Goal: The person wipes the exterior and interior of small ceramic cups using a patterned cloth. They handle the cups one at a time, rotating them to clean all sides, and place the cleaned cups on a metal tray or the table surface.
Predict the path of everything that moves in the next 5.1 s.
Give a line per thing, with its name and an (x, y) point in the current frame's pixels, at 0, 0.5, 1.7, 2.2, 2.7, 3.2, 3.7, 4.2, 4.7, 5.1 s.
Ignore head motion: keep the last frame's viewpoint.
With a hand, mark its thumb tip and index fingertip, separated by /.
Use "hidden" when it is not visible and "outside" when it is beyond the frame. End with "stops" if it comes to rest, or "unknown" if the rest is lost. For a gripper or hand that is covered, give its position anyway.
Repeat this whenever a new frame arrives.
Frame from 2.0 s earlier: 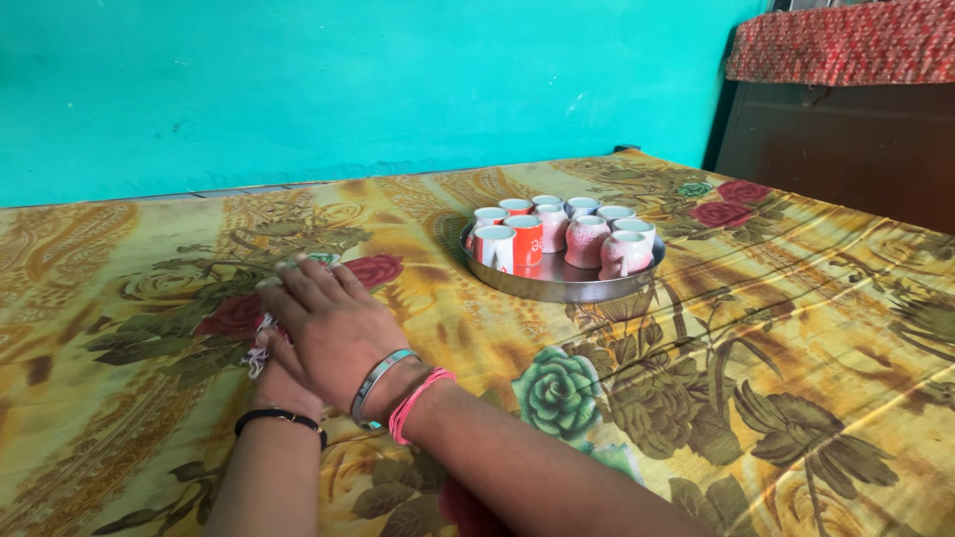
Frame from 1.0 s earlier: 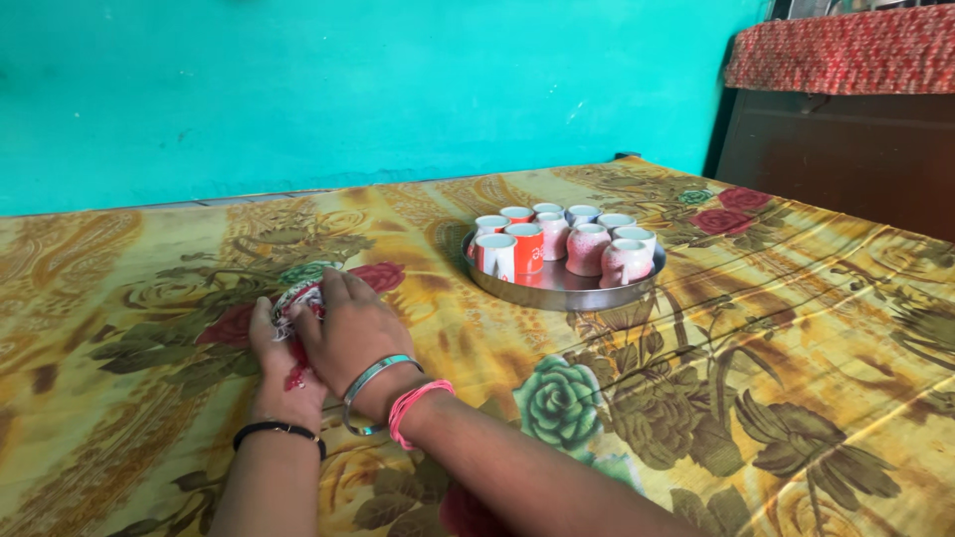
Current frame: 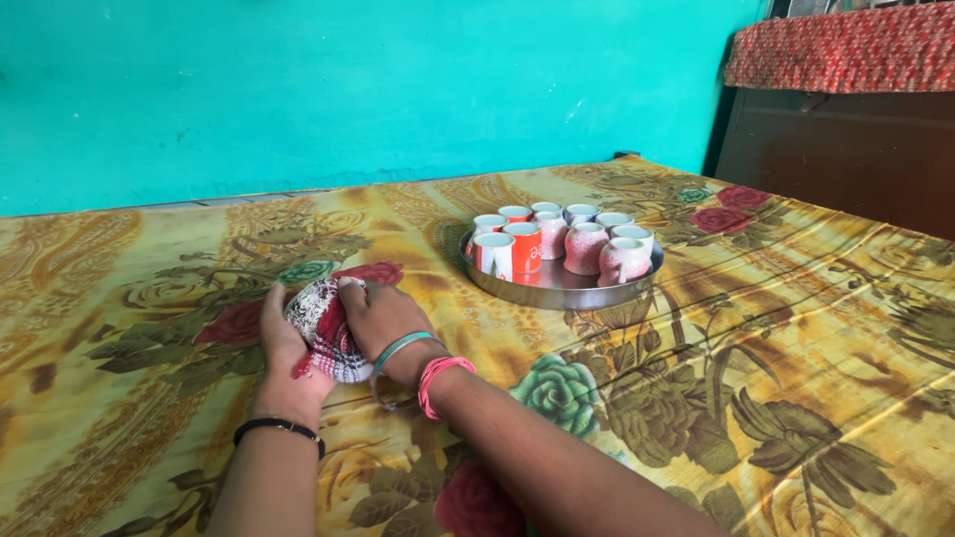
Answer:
white black-speckled cup with red stripe: (310, 309) (264, 303) (304, 303) (264, 304) (305, 308) (296, 305) (287, 303) (298, 295) (397, 299) (405, 301)
red and white checked cloth: (340, 337) (267, 318) (332, 338) (356, 314) (381, 290) (272, 274) (287, 285) (311, 275) (404, 237) (404, 276)
left hand: (279, 278)/(338, 269) (317, 318)/(295, 296) (266, 278)/(324, 269) (236, 305)/(294, 264) (236, 297)/(302, 278) (255, 285)/(305, 263) (254, 287)/(316, 268) (248, 277)/(324, 271) (426, 326)/(401, 289) (433, 332)/(405, 303)
right hand: (345, 281)/(353, 302) (265, 326)/(292, 291) (324, 285)/(330, 291) (249, 327)/(254, 268) (383, 228)/(412, 222) (270, 306)/(261, 284) (293, 297)/(294, 267) (302, 298)/(317, 251) (403, 245)/(405, 232) (419, 276)/(417, 267)

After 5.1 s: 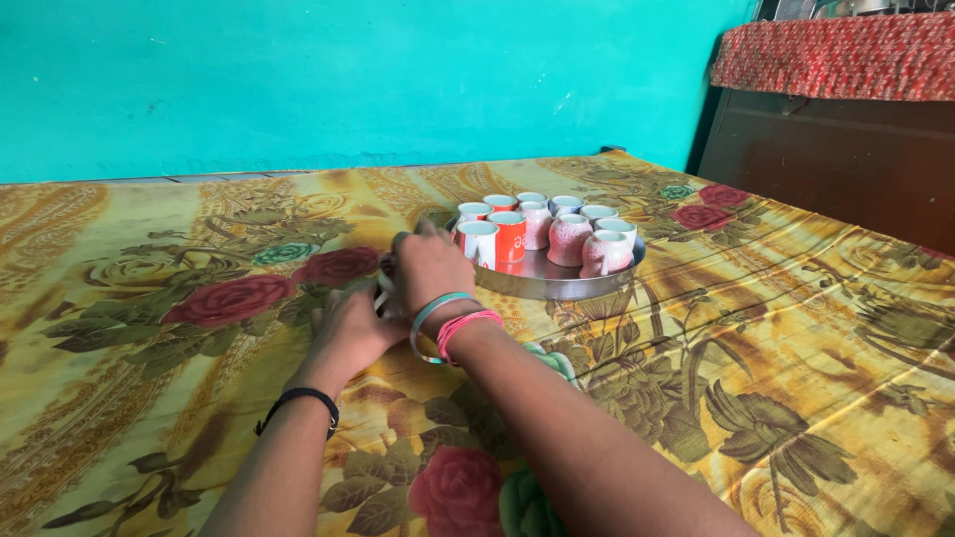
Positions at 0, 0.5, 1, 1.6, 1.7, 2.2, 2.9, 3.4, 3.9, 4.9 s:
left hand: (417, 326)/(390, 296) (417, 328)/(389, 290) (420, 326)/(387, 295) (412, 331)/(383, 290) (413, 327)/(382, 281) (408, 327)/(377, 293) (381, 311)/(370, 288) (376, 315)/(372, 292) (386, 311)/(381, 289) (411, 319)/(381, 287)
right hand: (404, 268)/(403, 259) (406, 265)/(402, 262) (384, 281)/(374, 278) (387, 283)/(385, 277) (399, 276)/(393, 268) (384, 289)/(380, 276) (369, 296)/(369, 266) (371, 294)/(372, 268) (376, 296)/(376, 270) (395, 282)/(381, 268)

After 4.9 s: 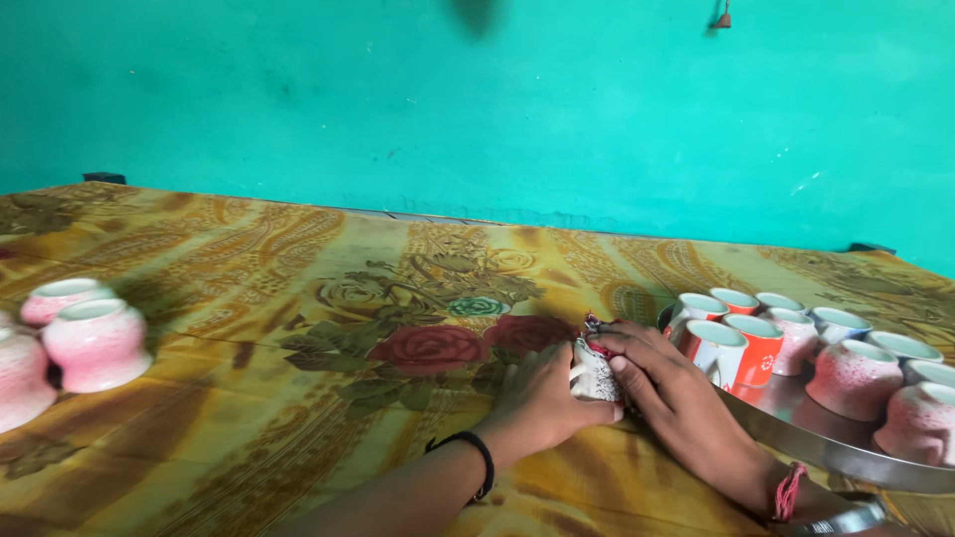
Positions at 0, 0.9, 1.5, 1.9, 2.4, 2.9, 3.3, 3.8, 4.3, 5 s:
white black-speckled cup with red stripe: (592, 374) (608, 363) (605, 369) (600, 372) (607, 372) (602, 375) (606, 374) (597, 379) (599, 371) (593, 371)
red and white checked cloth: (600, 337) (632, 339) (639, 343) (628, 346) (643, 351) (628, 338) (634, 338) (612, 337) (634, 364) (625, 373)
right hand: (617, 368)/(599, 345) (605, 369)/(623, 327) (618, 357)/(627, 325) (615, 366)/(618, 338) (629, 350)/(636, 338) (622, 360)/(612, 333) (627, 350)/(627, 338) (614, 371)/(614, 350) (609, 372)/(627, 344) (599, 376)/(609, 305)

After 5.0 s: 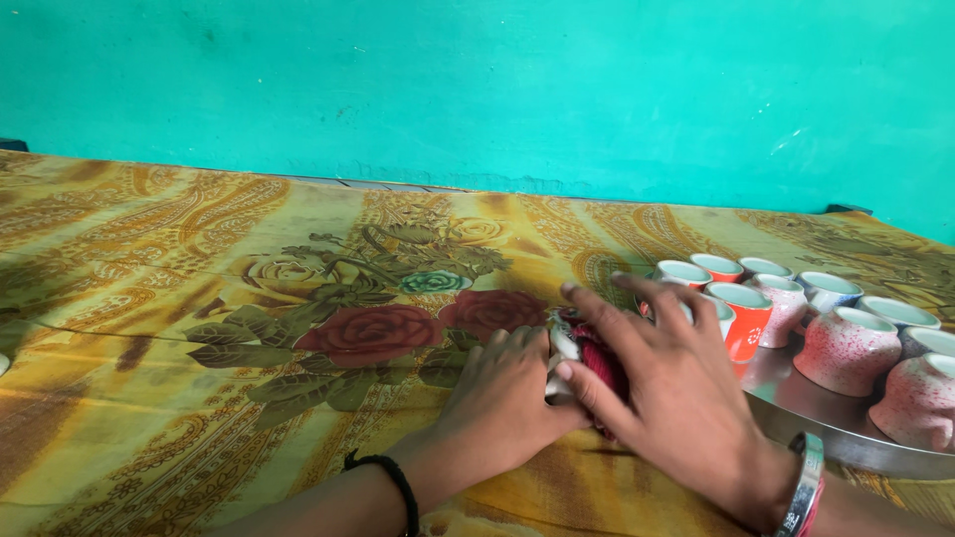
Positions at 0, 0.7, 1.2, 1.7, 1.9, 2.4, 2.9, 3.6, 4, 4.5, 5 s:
red and white checked cloth: (597, 365) (597, 378) (626, 385) (601, 377) (612, 381) (598, 386) (611, 385) (610, 377) (597, 382) (603, 383) (594, 374)
right hand: (567, 369)/(578, 286) (576, 387)/(570, 317) (593, 363)/(604, 294) (575, 385)/(576, 306) (581, 371)/(592, 297) (576, 394)/(571, 314) (582, 375)/(589, 300) (585, 371)/(595, 288) (575, 393)/(569, 297) (578, 380)/(591, 299) (575, 380)/(577, 288)

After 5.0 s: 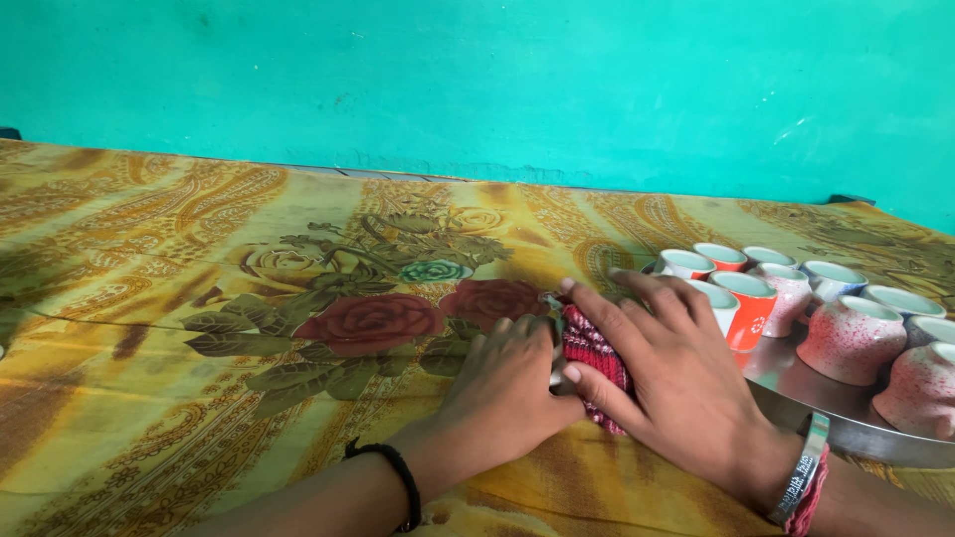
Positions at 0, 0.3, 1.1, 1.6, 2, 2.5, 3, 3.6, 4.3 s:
white black-speckled cup with red stripe: (558, 355) (560, 358) (565, 365) (578, 353) (584, 353) (580, 355) (568, 358) (579, 353) (583, 351)
red and white checked cloth: (592, 364) (594, 358) (574, 340) (605, 329) (603, 304) (596, 310) (590, 318) (599, 307) (636, 369)
left hand: (573, 401)/(545, 351) (579, 402)/(546, 348) (607, 407)/(562, 349) stops
right hand: (573, 371)/(575, 278) (576, 368)/(599, 304) (592, 362)/(575, 328) (593, 349)/(606, 321) (597, 338)/(612, 309) (594, 347)/(601, 314) (584, 357)/(590, 323) (588, 340)/(590, 302) (598, 331)/(607, 316)

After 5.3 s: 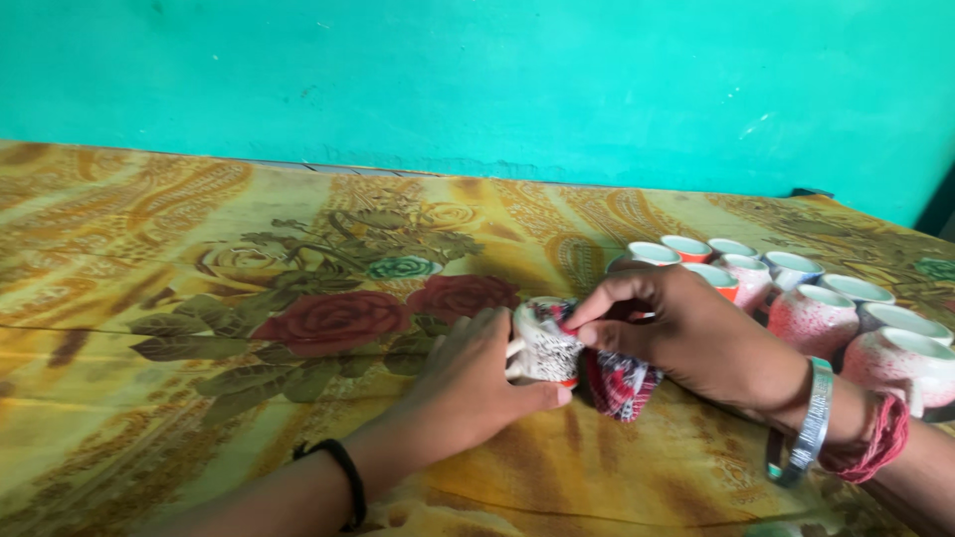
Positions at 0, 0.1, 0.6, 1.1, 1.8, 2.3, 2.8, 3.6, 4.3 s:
white black-speckled cup with red stripe: (545, 345) (532, 336) (498, 302) (501, 324) (452, 298) (540, 357) (548, 344) (333, 346) outside
red and white checked cloth: (615, 376) (598, 393) (568, 272) (530, 301) (521, 277) (522, 280) (590, 407) (429, 409) outside
left hand: (562, 398)/(515, 343) (557, 391)/(513, 339) (532, 346)/(498, 285) (542, 355)/(495, 299) (508, 344)/(472, 271) (577, 412)/(541, 304) (566, 392)/(542, 284) (362, 393)/(302, 292) outside
right hand: (593, 340)/(578, 332) (564, 361)/(551, 355) (550, 367)/(528, 330) (549, 354)/(538, 292) (501, 425)/(500, 327) (560, 328)/(535, 292) (605, 292)/(547, 311) (426, 368)/(451, 350) outside

